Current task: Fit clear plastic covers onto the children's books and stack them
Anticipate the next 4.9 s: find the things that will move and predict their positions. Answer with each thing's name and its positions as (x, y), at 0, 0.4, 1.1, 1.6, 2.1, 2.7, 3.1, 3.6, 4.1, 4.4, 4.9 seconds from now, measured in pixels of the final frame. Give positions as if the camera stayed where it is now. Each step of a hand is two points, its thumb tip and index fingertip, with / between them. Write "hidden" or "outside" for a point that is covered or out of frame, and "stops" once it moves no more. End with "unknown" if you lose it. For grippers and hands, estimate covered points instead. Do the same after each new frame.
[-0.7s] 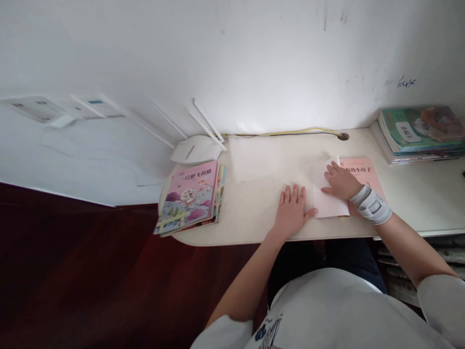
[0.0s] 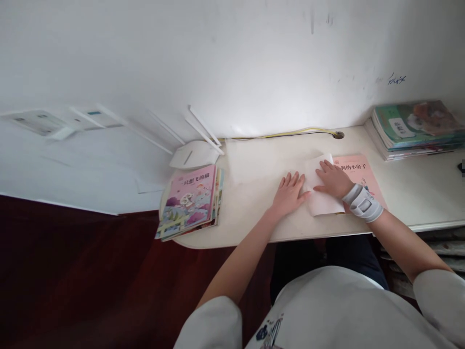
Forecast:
peach picture book with a house on the cover: (344, 185) (345, 185) (343, 186) (340, 186) (339, 185) (338, 185) (338, 186) (338, 187) (325, 201) (330, 196) (332, 199)
clear plastic book cover: (320, 186) (320, 187) (321, 187) (328, 187) (332, 186) (333, 186) (333, 186) (333, 187) (323, 201) (330, 196) (332, 199)
left hand: (309, 192)/(302, 176) (311, 195)/(303, 177) (312, 196)/(304, 176) (324, 209)/(318, 183) (330, 209)/(334, 196) (325, 213)/(328, 199) (323, 215)/(328, 203) (281, 195)/(275, 196) (316, 200)/(316, 172) (351, 206)/(346, 174) (349, 202)/(341, 172)
right hand: (315, 188)/(317, 173) (313, 187)/(314, 173) (311, 182)/(315, 169) (319, 173)/(323, 157) (318, 176)/(320, 160) (314, 179)/(318, 162) (313, 180)/(317, 164) (311, 184)/(312, 166) (319, 163)/(299, 167) (368, 159)/(340, 167) (364, 200)/(376, 175)

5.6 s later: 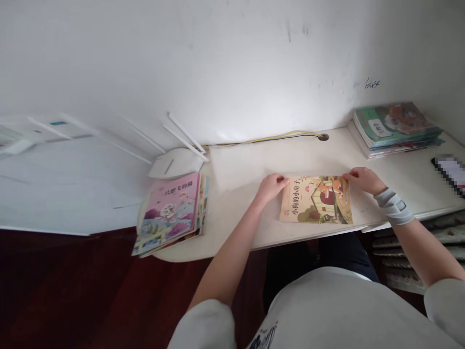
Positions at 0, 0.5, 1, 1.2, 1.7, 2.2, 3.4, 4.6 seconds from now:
peach picture book with a house on the cover: (317, 200) (319, 198) (316, 185) (315, 183) (312, 184) stops
clear plastic book cover: (317, 197) (319, 194) (316, 183) (315, 182) (312, 184) stops
left hand: (288, 180)/(285, 183) (285, 178)/(285, 181) (291, 167)/(288, 155) (319, 179)/(306, 167) (317, 187)/(310, 170) (303, 179)/(295, 170) (284, 169)/(283, 167) (296, 177)/(294, 169)
right hand: (344, 175)/(347, 180) (339, 170)/(338, 169) (329, 158)/(329, 157) (330, 159)/(329, 156) (298, 179)/(296, 169) (314, 178)/(317, 164) (331, 157)/(331, 157) (318, 177)/(319, 164)

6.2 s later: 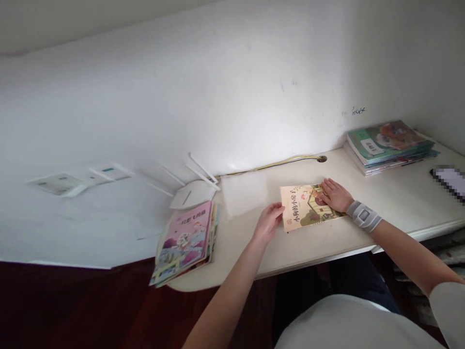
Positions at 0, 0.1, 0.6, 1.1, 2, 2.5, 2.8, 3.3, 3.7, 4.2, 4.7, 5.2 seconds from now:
peach picture book with a house on the cover: (312, 206) (312, 205) (324, 192) (386, 142) (380, 137) stops
pink picture book with a cat on the cover: (184, 240) (184, 240) (184, 240) (184, 240) (184, 240) (184, 240) (184, 240) (184, 240) (184, 240) (184, 240) (178, 242) (187, 219)
clear plastic book cover: (312, 206) (312, 205) (324, 192) (386, 142) (380, 137) stops
clear plastic book cover: (245, 194) (245, 194) (245, 194) (245, 194) (245, 194) (243, 198) (248, 198) (296, 172) (297, 189) (308, 195) stops
left hand: (287, 207)/(284, 205) (288, 208)/(285, 205) (306, 211)/(301, 201) (303, 223)/(301, 215) (293, 225)/(296, 218) (264, 201)/(255, 199) (257, 207)/(261, 207) (282, 189)/(284, 190) (275, 216)/(275, 218) (256, 238)/(252, 238) (208, 244)/(203, 238) (183, 230)/(181, 226)
right hand: (320, 195)/(322, 183) (320, 195)/(322, 183) (352, 174)/(345, 182) (419, 114)/(407, 128) (344, 164)/(339, 158) (329, 208)/(324, 197) (328, 208)/(324, 196) (342, 181)/(341, 172) (337, 190)/(337, 172) (333, 199)/(329, 189) stops

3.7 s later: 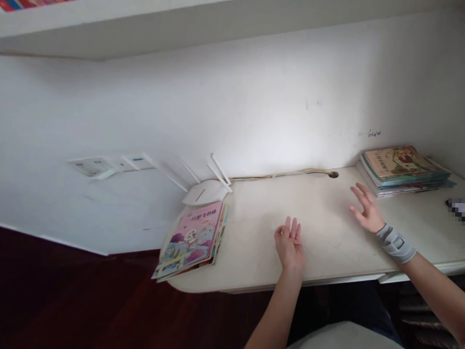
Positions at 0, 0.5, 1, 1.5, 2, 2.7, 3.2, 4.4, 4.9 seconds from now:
pink picture book with a cat on the cover: (191, 238) (191, 238) (189, 239) (203, 217) (290, 211) (293, 217) (295, 209) (304, 203) (302, 211)
clear plastic book cover: (309, 202) (319, 209) stops
left hand: (286, 226)/(285, 228) (264, 246)/(260, 245) (216, 245)/(212, 238) (200, 227)/(197, 223) (274, 220)/(273, 214) (282, 235)/(276, 226) (301, 228)/(281, 207) (279, 225)/(276, 208) (325, 227)/(333, 221)
right hand: (350, 208)/(350, 190) (343, 217)/(339, 206) (344, 217)/(338, 209) (344, 217)/(339, 209) (345, 216)/(340, 208) (345, 215)/(340, 207) (345, 215)/(341, 206) (339, 222)/(336, 210) (343, 221)/(343, 210)

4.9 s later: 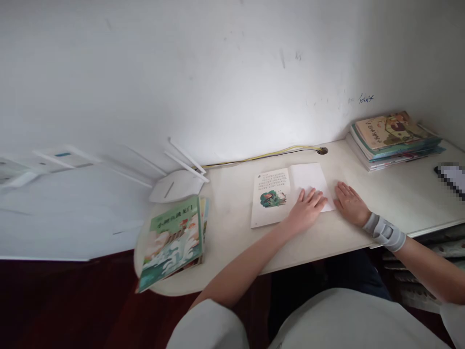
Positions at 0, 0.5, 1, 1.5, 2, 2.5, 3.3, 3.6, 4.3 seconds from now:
pink picture book with a cat on the cover: (291, 194) (291, 197) (294, 201) (298, 203) (302, 199) (301, 197) (304, 198) (305, 198) (310, 198)
clear plastic book cover: (309, 190) (309, 190) (311, 193) (312, 194) (315, 193) (313, 195) (314, 195) (316, 195) (320, 197)
left hand: (317, 208)/(325, 201) (318, 212)/(324, 205) (324, 214)/(333, 208) (327, 217)/(335, 210) (332, 214)/(340, 208) (275, 205)/(270, 189) (274, 214)/(267, 200) (277, 215)/(270, 201) (283, 218)/(274, 203)
right hand: (334, 199)/(334, 188) (336, 198)/(333, 187) (337, 196)/(334, 187) (336, 197)/(333, 188) (337, 195)/(332, 186) (321, 208)/(320, 188) (295, 213)/(294, 191) unknown

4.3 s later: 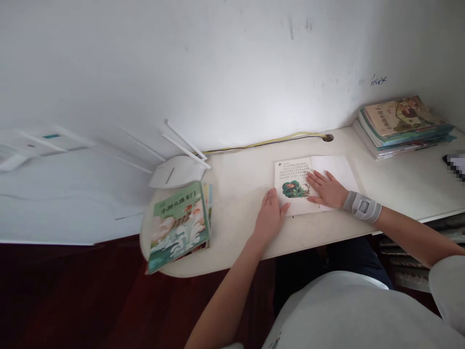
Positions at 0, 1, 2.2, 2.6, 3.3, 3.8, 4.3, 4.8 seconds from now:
pink picture book with a cat on the cover: (315, 184) (319, 179) (328, 181) (324, 177) (341, 169) (337, 172) (328, 175) (336, 174)
clear plastic book cover: (331, 181) (332, 186) (332, 186) (332, 186) (322, 181) (311, 181) (297, 180) (296, 181)
left hand: (288, 203)/(278, 189) (290, 204)/(280, 191) (334, 168)/(339, 168) (261, 166)/(265, 160) (317, 192)/(314, 179) (302, 190)/(292, 175) (308, 198)/(304, 179) (309, 197)/(303, 180)
right hand: (307, 198)/(306, 178) (315, 193)/(311, 174) (363, 147)/(349, 147) (333, 180)/(330, 164) (337, 184)/(329, 174) (331, 165)/(328, 145) (291, 196)/(287, 172) (309, 189)/(305, 179)

